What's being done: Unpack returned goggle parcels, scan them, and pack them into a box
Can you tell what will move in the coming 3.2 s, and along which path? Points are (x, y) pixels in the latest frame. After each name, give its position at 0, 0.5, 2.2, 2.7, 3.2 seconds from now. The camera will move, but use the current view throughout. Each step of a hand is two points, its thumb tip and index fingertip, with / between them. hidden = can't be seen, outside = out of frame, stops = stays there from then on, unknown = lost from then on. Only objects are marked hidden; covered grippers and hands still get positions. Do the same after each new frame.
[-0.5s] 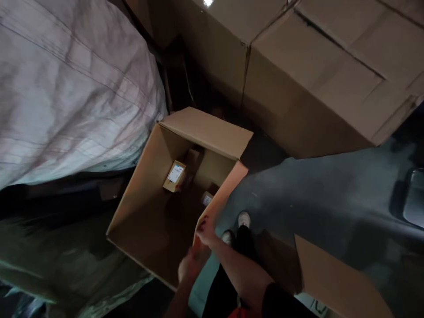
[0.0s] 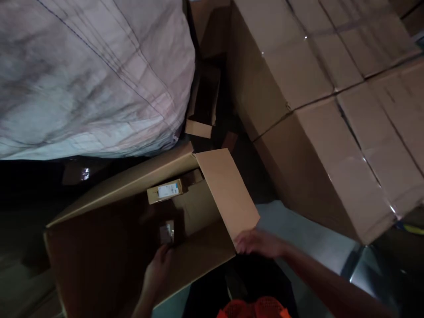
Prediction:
white woven bulk sack: (93, 79) (93, 79) outside outside (21, 70)
left hand: (184, 238)/(180, 231) (227, 212)/(220, 209) unknown
right hand: (247, 207)/(244, 205) (234, 139)/(228, 141) unknown

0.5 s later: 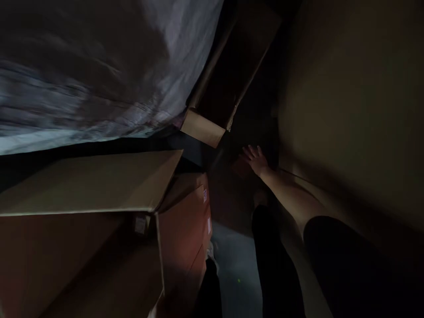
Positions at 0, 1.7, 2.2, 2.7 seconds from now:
white woven bulk sack: (99, 71) hidden hidden outside

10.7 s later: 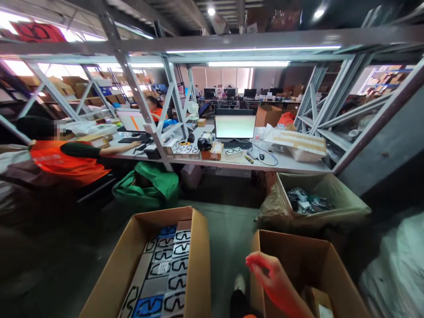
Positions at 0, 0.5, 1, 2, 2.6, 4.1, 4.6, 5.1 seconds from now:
white goggle box with black print: (233, 152) (233, 152) (233, 152) (231, 149) (232, 144) hidden (180, 138) (180, 138)
grey barcode scanner: (252, 154) (252, 154) (252, 154) (249, 150) (245, 145) (249, 151) (246, 152) (246, 144)
black plastic parcel with yellow tape: (205, 141) (205, 141) (205, 141) (205, 141) (205, 141) (205, 141) (204, 140) (223, 134)
right hand: (248, 262)/(245, 266) (280, 159)/(270, 153) unknown

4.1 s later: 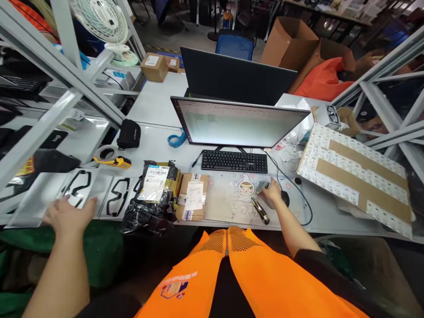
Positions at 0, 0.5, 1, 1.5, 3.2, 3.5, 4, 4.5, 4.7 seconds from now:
grey barcode scanner: (264, 186) (257, 188) (267, 192) (286, 198) stops
black plastic parcel with yellow tape: (154, 194) (158, 190) (212, 183) (231, 195) (230, 193) (228, 196) (233, 199) (228, 201) (228, 198)
yellow and black utility knife: (260, 210) (260, 210) (260, 210) (260, 210) (260, 210) (260, 209) (261, 196) (236, 194) (228, 199)
right hand: (261, 187)/(269, 176) (252, 176)/(251, 169) (264, 201)/(269, 189) (267, 193)/(266, 191) (247, 173)/(249, 165) (253, 195)/(251, 189) (263, 201)/(260, 192) (239, 199)/(235, 196) (232, 200)/(230, 200)

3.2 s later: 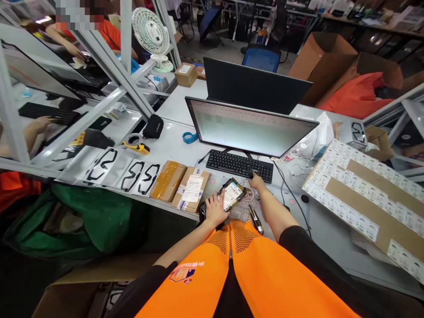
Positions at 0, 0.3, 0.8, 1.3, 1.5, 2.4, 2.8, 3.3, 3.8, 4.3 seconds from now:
black plastic parcel with yellow tape: (228, 196) (225, 198) (229, 202) (225, 203) (226, 200) (229, 200) (228, 203) (227, 205) (231, 202) (229, 201)
yellow and black utility knife: (256, 220) (257, 220) (259, 206) (232, 198) (224, 201) (247, 200) (254, 211) (252, 204) (258, 198) (237, 199)
left hand: (229, 210)/(223, 190) (225, 206)/(216, 189) (226, 202)/(220, 195) (218, 217)/(215, 203) (218, 217)/(214, 205) (228, 196)/(223, 194) (227, 195)/(223, 197) (225, 196)/(223, 198) (231, 211)/(218, 194) (231, 215)/(217, 194)
right hand: (250, 180)/(254, 172) (251, 203)/(251, 197) (259, 211)/(260, 202) (234, 202)/(231, 198) (226, 202)/(226, 202) (243, 203)/(246, 201) (234, 198)/(240, 208) (247, 204)/(249, 205) (256, 200)/(252, 193) (234, 203)/(238, 201)

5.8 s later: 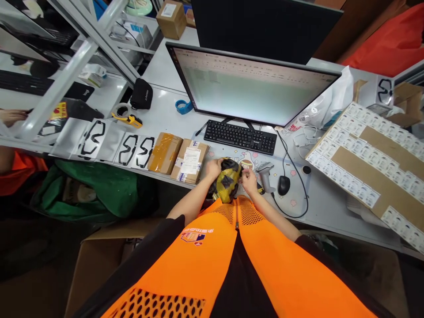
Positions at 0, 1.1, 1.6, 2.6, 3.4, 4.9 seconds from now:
black plastic parcel with yellow tape: (227, 180) (227, 185) (224, 190) (227, 187) (230, 182) (224, 182)
white goggle box with barcode label: hidden hidden (229, 176) (232, 176) (236, 191) (222, 199)
left hand: (220, 160)/(218, 166) (231, 164)/(232, 160) (223, 169)/(229, 165) (227, 165)/(227, 165) (229, 189)/(222, 172) (213, 190)/(215, 183)

